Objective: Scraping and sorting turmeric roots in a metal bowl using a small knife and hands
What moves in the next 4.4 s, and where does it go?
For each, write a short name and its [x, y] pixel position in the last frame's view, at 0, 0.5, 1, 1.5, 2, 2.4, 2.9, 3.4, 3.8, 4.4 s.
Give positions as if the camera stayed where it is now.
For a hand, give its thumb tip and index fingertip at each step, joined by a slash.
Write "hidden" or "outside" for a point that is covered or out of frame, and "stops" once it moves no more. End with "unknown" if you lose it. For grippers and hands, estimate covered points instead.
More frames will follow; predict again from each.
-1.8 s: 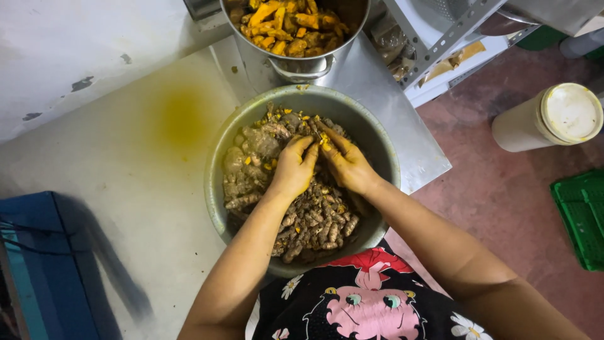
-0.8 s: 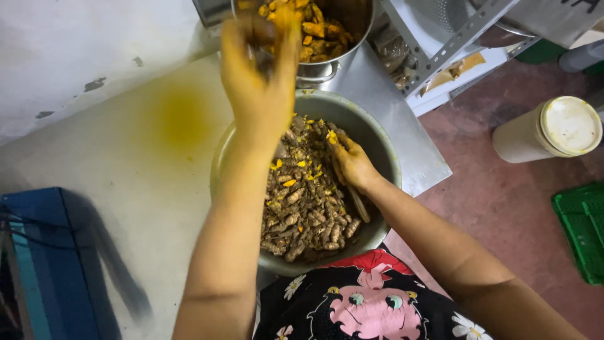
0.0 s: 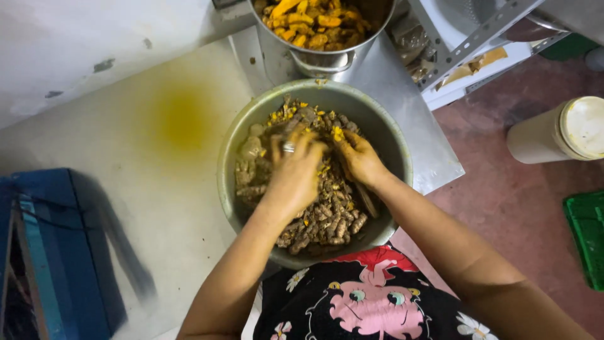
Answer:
small knife with wooden handle: [356, 179] [356, 180] [356, 181] [355, 177] [352, 176] [348, 163] [354, 161] [338, 148] [323, 145] [325, 150]
large knobby turmeric clump: [251, 148] [274, 178] [296, 207] [327, 227] stops
small turmeric root: hidden hidden hidden hidden hidden [302, 187] [288, 153] [310, 153] [311, 157] [308, 158]
left hand: [311, 177]/[324, 153] [268, 153]/[264, 141] [284, 181]/[279, 171] [270, 154]/[262, 136] [298, 198]/[296, 187] [303, 205]/[303, 192] [282, 149]/[286, 134] [308, 149]/[308, 142] [313, 155]/[310, 146] [315, 156]/[316, 140]
right hand: [334, 135]/[335, 132] [335, 140]/[334, 137] [334, 142]/[332, 141] [341, 134]/[338, 134] [337, 140]/[341, 135] [333, 157]/[335, 132] [351, 150]/[352, 142] [333, 157]/[338, 156] [313, 171]/[333, 152] [317, 173]/[333, 153]

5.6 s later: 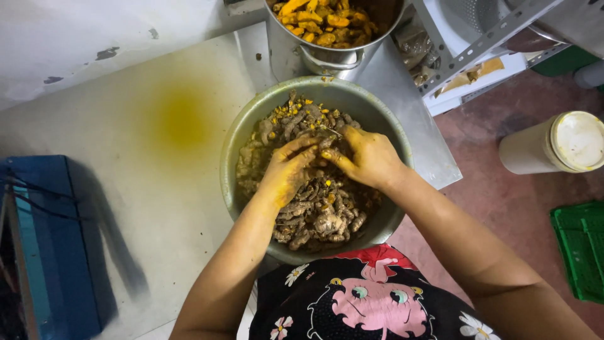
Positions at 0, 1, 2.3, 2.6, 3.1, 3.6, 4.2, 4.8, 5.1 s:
small knife with wooden handle: [338, 135] hidden [332, 148] [333, 140] [331, 150] [326, 159] [324, 154] [324, 153] [330, 146]
left hand: [316, 149]/[316, 140] [316, 149]/[314, 142] [320, 151]/[319, 144] [319, 151]/[320, 143] [317, 146]/[319, 143] [316, 151]/[320, 149] [315, 148]/[320, 151] stops
right hand: [327, 155]/[342, 143] [324, 151]/[323, 127] [329, 148]/[323, 131] [334, 143]/[327, 136] [332, 157]/[330, 137] [323, 164]/[322, 132] [324, 161]/[323, 134] [323, 162]/[322, 135] [327, 151]/[323, 135]

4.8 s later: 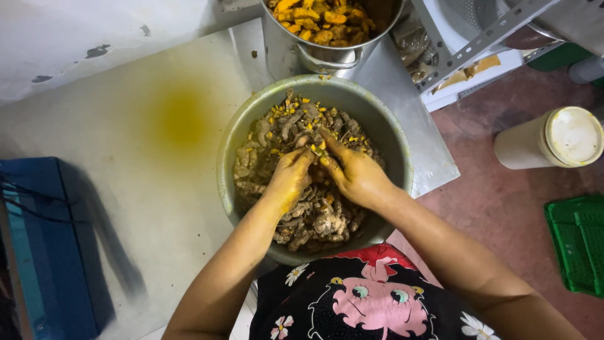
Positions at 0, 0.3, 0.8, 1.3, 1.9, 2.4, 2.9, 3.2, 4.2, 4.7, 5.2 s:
small knife with wooden handle: [322, 154] [328, 147] [334, 143] [332, 147] [351, 159] [356, 163] [355, 166] [360, 160] hidden hidden [328, 138]
left hand: [313, 152]/[320, 155] [315, 150]/[320, 155] [320, 151]/[323, 149] [313, 144]/[313, 142] [312, 144]/[310, 145] [316, 146]/[312, 146] [316, 144]/[314, 146] [313, 138]/[316, 137] [308, 140]/[306, 137] [311, 150]/[313, 137] [317, 154]/[313, 140]
right hand: [321, 163]/[320, 135] [325, 152]/[320, 135] [339, 141]/[330, 136] [330, 154]/[336, 149] [318, 175]/[334, 160] [321, 177]/[337, 163] [318, 178]/[333, 169] [327, 164]/[336, 163] [315, 166]/[314, 140] [321, 155]/[318, 137] [323, 143]/[319, 125]

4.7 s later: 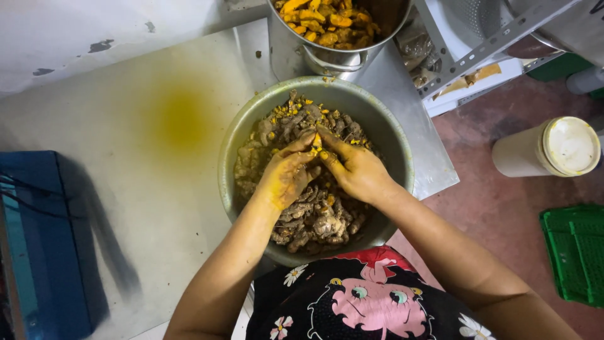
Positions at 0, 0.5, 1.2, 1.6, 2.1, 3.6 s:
small knife with wooden handle: hidden [331, 140] [325, 154] [323, 153] [327, 151] [328, 150]
left hand: [314, 151]/[316, 139] [320, 155]/[316, 141] [322, 155]/[312, 146] [322, 157]/[313, 149] [320, 150]/[314, 146] [319, 157]/[317, 151]
right hand: [324, 157]/[322, 139] [326, 145]/[323, 127] [321, 158]/[323, 126] [326, 158]/[329, 133] [329, 154]/[332, 118] [327, 154]/[324, 131]

